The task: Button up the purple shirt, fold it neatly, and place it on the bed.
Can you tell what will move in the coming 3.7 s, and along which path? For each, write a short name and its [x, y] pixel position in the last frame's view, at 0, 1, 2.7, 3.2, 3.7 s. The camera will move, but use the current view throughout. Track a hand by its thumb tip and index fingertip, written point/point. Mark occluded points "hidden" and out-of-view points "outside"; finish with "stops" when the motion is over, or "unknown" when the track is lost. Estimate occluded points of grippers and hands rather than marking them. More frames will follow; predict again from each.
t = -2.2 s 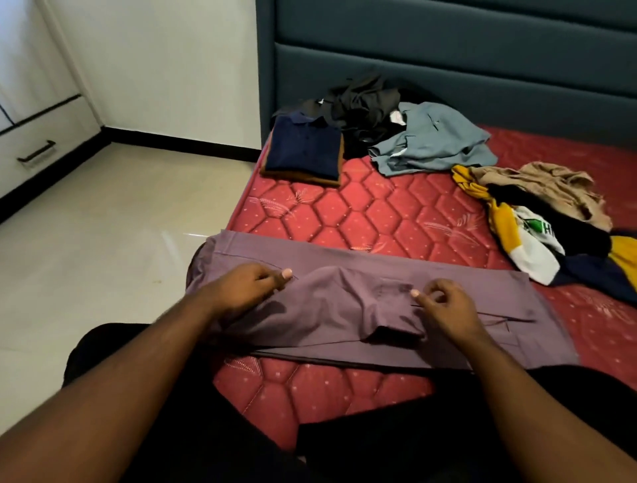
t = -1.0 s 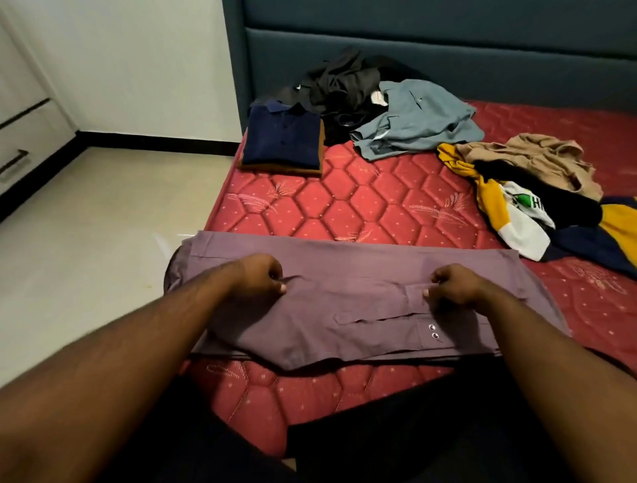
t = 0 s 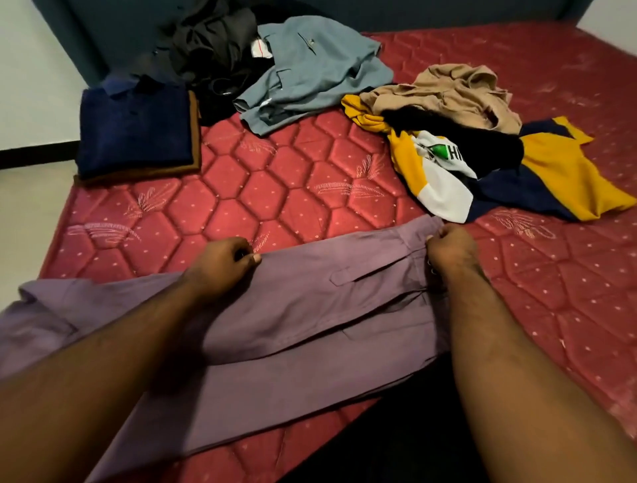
purple button-up shirt: [249, 334] [234, 336] [265, 351] [230, 344] [218, 348]
left hand: [256, 256]/[249, 261] [22, 310]/[14, 304] [277, 304]/[256, 264] [432, 300]/[404, 259] [337, 253]/[369, 266]
right hand: [430, 238]/[431, 238] [153, 409]/[170, 386] [374, 260]/[389, 229] unknown

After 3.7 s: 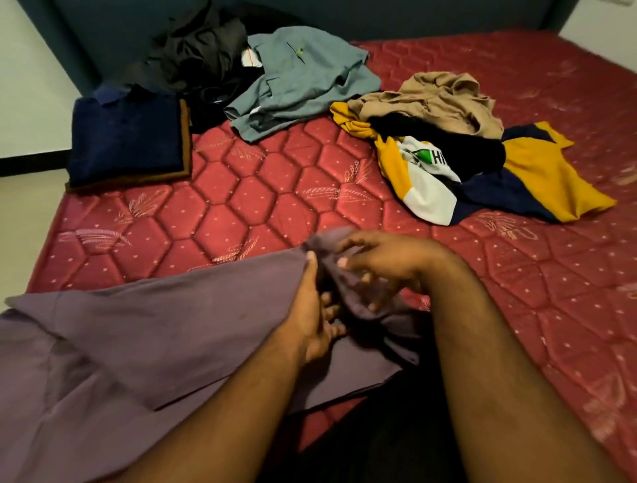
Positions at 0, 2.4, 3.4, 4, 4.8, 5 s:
purple button-up shirt: [204, 349] [206, 342] [210, 341] [213, 327] [159, 345] [184, 321]
left hand: [322, 255]/[353, 267] [360, 311]/[349, 326] [351, 287]/[351, 261] [350, 269]/[347, 270] [236, 270]/[271, 287] [155, 311]/[185, 323]
right hand: [345, 268]/[340, 259] [386, 278]/[404, 263] [360, 252]/[377, 248] [390, 275]/[393, 252] [260, 318]/[257, 291] [150, 384]/[158, 354]

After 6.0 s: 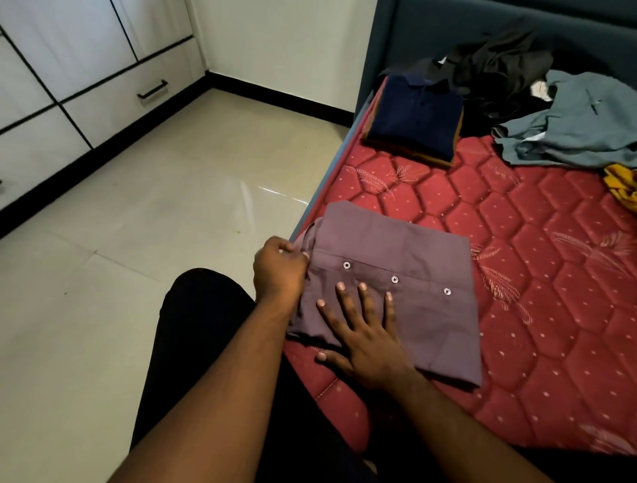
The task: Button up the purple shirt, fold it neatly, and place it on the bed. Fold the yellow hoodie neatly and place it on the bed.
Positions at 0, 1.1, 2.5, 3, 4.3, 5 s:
purple button-up shirt: [388, 289] [477, 261] [435, 295] [425, 123] [420, 103] [420, 103]
yellow, white and navy hoodie: [623, 186] [623, 186] [623, 186] hidden outside outside
left hand: [304, 252]/[293, 251] [416, 172]/[405, 160] [386, 239]/[390, 242] [395, 65]/[399, 63] [576, 251]/[562, 214] [471, 248]/[463, 224]
right hand: [317, 351]/[323, 302] [628, 187]/[541, 194] [491, 288]/[465, 291] [469, 111]/[465, 101] outside [480, 281]/[474, 260]

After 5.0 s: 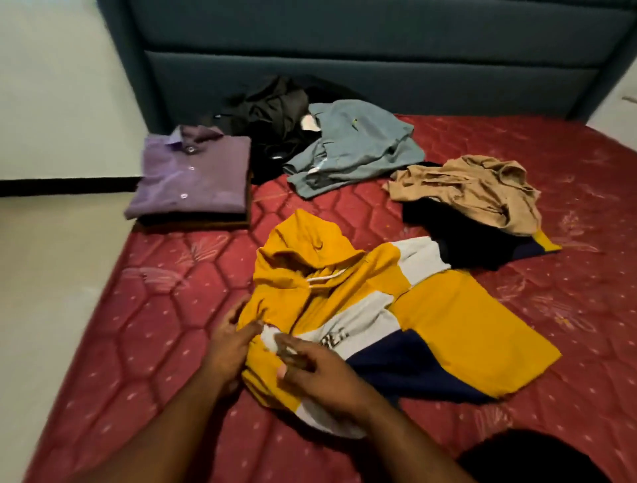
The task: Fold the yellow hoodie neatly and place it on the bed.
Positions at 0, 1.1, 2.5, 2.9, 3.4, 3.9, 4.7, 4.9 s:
yellow, white and navy hoodie: [383, 324] [234, 372] [217, 350] [215, 346] [228, 360] [218, 367] [193, 383] [180, 384]
left hand: [269, 322]/[258, 295] [56, 322]/[79, 289] outside outside [94, 476]/[104, 468] [74, 431]/[67, 423] [27, 419]/[37, 423] [81, 397]/[61, 372]
right hand: [277, 369]/[270, 341] [293, 240]/[292, 242] [361, 360]/[365, 370] [359, 356]/[357, 359] [365, 351]/[371, 369] [383, 348]/[395, 338] [344, 352]/[347, 346] [298, 352]/[303, 346]

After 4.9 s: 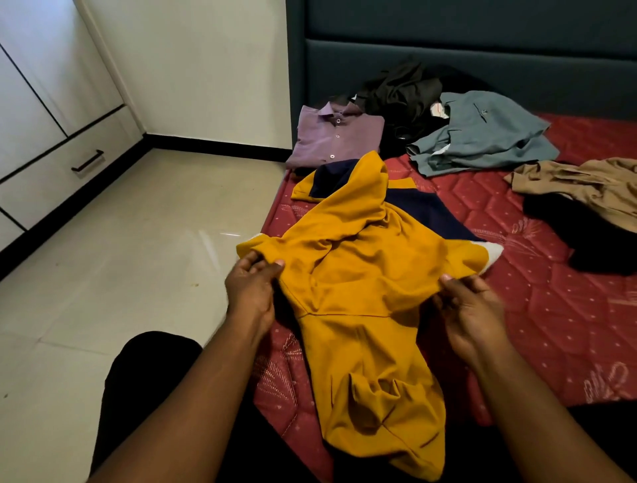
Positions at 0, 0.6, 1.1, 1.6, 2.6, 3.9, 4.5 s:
yellow, white and navy hoodie: [363, 264] [349, 263] [351, 262] [356, 252] [346, 246] [342, 269] [340, 266]
left hand: [286, 264]/[268, 249] [350, 300]/[349, 294] [345, 297]/[353, 299] [364, 296]/[375, 256] [290, 274]/[290, 250] [295, 313]/[304, 302] [291, 306]/[295, 296]
right hand: [440, 272]/[447, 267] [362, 301]/[368, 289] [360, 302]/[364, 284] [368, 290]/[383, 293] [461, 304]/[465, 265] [427, 353]/[434, 342] [480, 327]/[480, 313]

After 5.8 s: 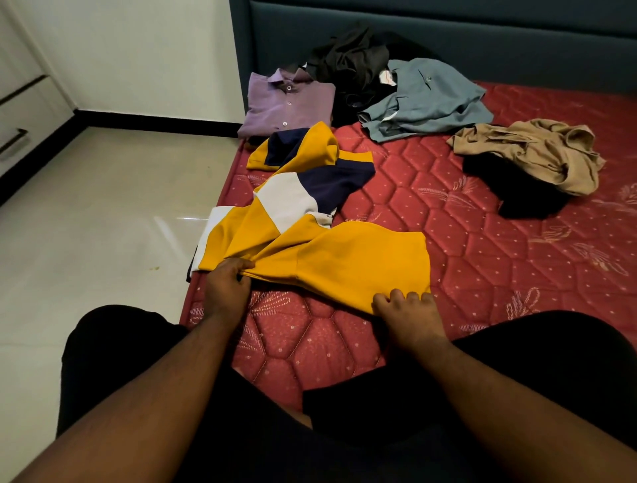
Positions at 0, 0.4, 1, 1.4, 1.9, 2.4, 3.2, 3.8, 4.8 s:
yellow, white and navy hoodie: [297, 234] [296, 234] [292, 252] [290, 247] [344, 102] outside outside [325, 215] [316, 254]
left hand: [243, 274]/[248, 263] [242, 274]/[249, 263] [237, 280]/[250, 269] [239, 271]/[248, 257] outside unknown
right hand: [390, 320]/[386, 301] [389, 317]/[386, 311] [336, 322]/[336, 285] [299, 274]/[311, 292] outside unknown

